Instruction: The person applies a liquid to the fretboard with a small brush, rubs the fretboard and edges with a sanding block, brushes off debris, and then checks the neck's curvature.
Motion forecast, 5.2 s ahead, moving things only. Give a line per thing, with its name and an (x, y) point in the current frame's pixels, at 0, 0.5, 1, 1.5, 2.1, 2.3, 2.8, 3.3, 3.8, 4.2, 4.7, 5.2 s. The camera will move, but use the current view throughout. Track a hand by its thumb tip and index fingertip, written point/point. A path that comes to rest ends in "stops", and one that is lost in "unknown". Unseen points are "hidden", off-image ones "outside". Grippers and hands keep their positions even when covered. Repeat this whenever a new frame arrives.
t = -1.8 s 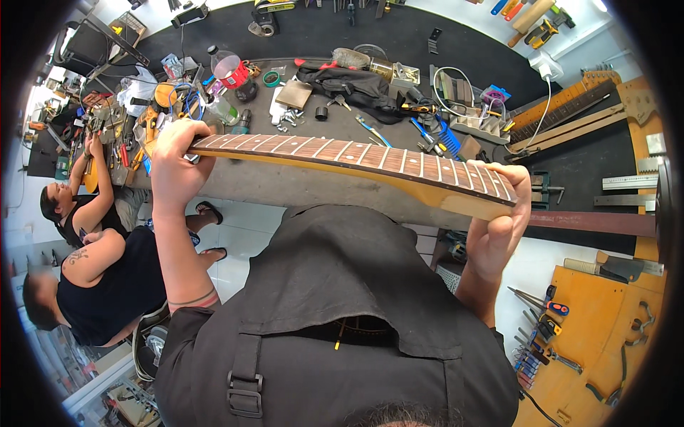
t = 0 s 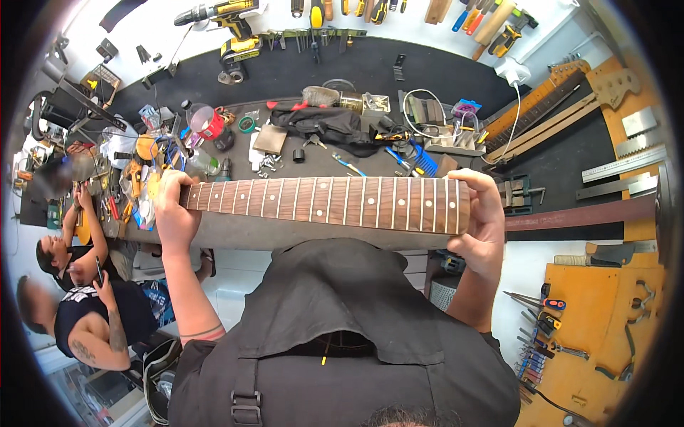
wooden guitar neck: (269, 199) (280, 196) (279, 230) stops
black waist bag: (326, 126) (326, 126) (326, 126) (326, 126) (335, 122) (325, 122) (330, 125) (342, 138) (347, 141) (350, 179) (360, 185) (337, 188)
left hand: (198, 186)/(188, 185) (208, 197)/(203, 189) (256, 237)/(260, 227) (282, 184)/(287, 168) (320, 124)/(321, 114) (307, 117)/(307, 107) (312, 111)/(320, 103) (328, 123)/(336, 128) (328, 141)/(325, 135) (320, 185)/(319, 169) (316, 199)/(316, 170) (297, 196)/(299, 179)
right hand: (444, 250)/(455, 171) (433, 232)/(438, 180) (358, 232)/(359, 209) (348, 163)/(342, 154) (355, 137)/(356, 131) (344, 131)/(341, 127) (350, 148)/(347, 152) (360, 142)/(361, 132) (381, 143)/(369, 123) (392, 178)/(376, 162) (315, 192)/(322, 188) (358, 184)/(364, 187)

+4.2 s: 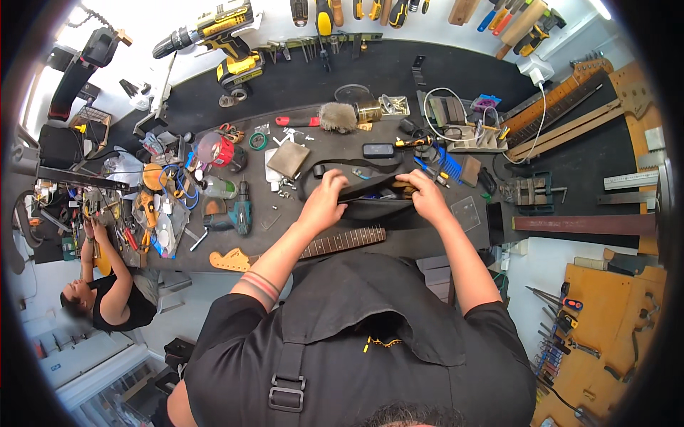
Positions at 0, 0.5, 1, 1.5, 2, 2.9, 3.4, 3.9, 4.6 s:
black waist bag: (376, 197) (385, 200) (361, 204) (368, 200) (396, 179) outside outside outside outside
left hand: (346, 205)/(343, 190) (343, 219)/(339, 190) (323, 218)/(323, 200) (319, 200)/(324, 189) (320, 139)/(327, 112) (411, 379)/(421, 379) (425, 415)/(430, 412) (422, 424)/(426, 419) (424, 419)/(429, 413)
right hand: (417, 193)/(401, 177) (341, 213)/(348, 208) (383, 199)/(388, 200) (400, 200)/(404, 189) (448, 215)/(462, 210) outside outside outside outside

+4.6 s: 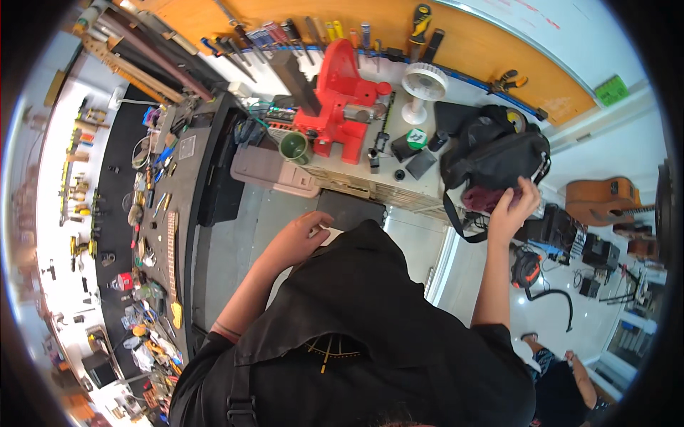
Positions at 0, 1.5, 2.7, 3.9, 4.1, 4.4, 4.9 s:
small blue brush: (153, 203) (153, 203) (160, 202) (52, 79) (51, 86) (46, 84) (110, 179)
yellow plastic tub: hidden hidden hidden (50, 95) (52, 94) (50, 90) (111, 143)
left hand: (325, 232)/(328, 221) (184, 280)/(185, 275) (163, 234)/(165, 232) (162, 223)/(164, 219) (162, 222)/(165, 219) (157, 214)/(160, 211) (110, 173)/(119, 165)
right hand: (509, 189)/(519, 177) (218, 236)/(216, 236) (171, 199)/(171, 195) (51, 86)/(46, 85) (55, 90)/(54, 83) (54, 85)/(53, 76) (119, 159)/(112, 158)

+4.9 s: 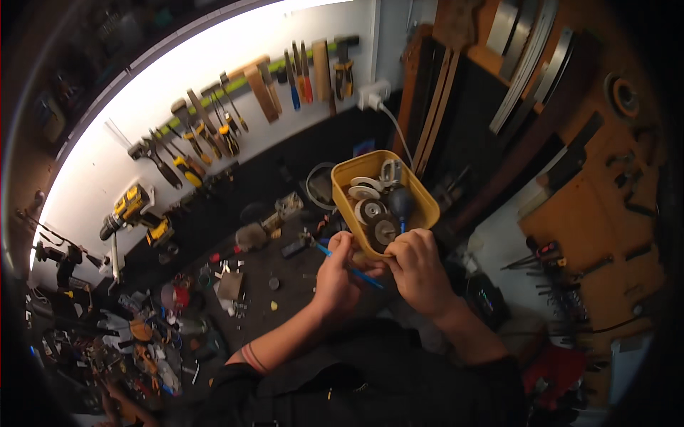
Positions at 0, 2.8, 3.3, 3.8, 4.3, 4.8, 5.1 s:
left hand: (336, 237)/(354, 234) (308, 342)/(305, 334) (296, 364)/(292, 356) (258, 393)/(256, 383) (263, 376)/(253, 362) (247, 378)/(239, 368) (253, 374)/(245, 366)

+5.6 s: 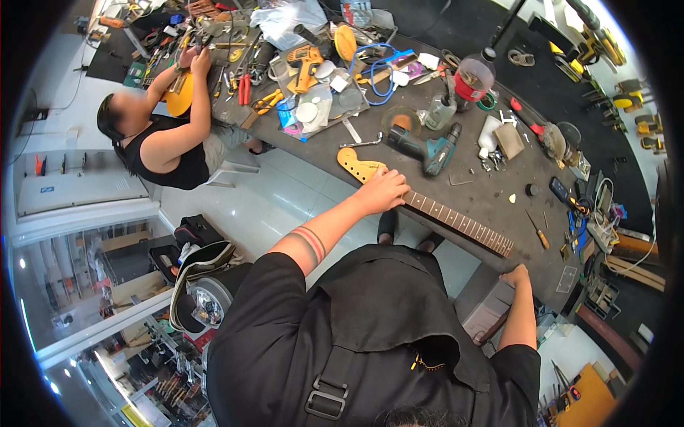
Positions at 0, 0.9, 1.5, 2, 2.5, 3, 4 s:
wooden guitar neck: (427, 205) (427, 205) (427, 205) (427, 205) (427, 205) (427, 207) (445, 209)
left hand: (400, 203)/(406, 190) (421, 214)/(431, 201) (451, 228)/(462, 214) (483, 243)/(490, 231) (494, 248)/(502, 236) (418, 213)/(425, 198) (437, 224)/(422, 208)
right hand: (499, 279)/(516, 268) (494, 279)/(512, 271) (490, 269)/(498, 266) (491, 269)/(496, 262) (489, 269)/(504, 261) (495, 262)/(505, 251) (548, 247)/(538, 217)

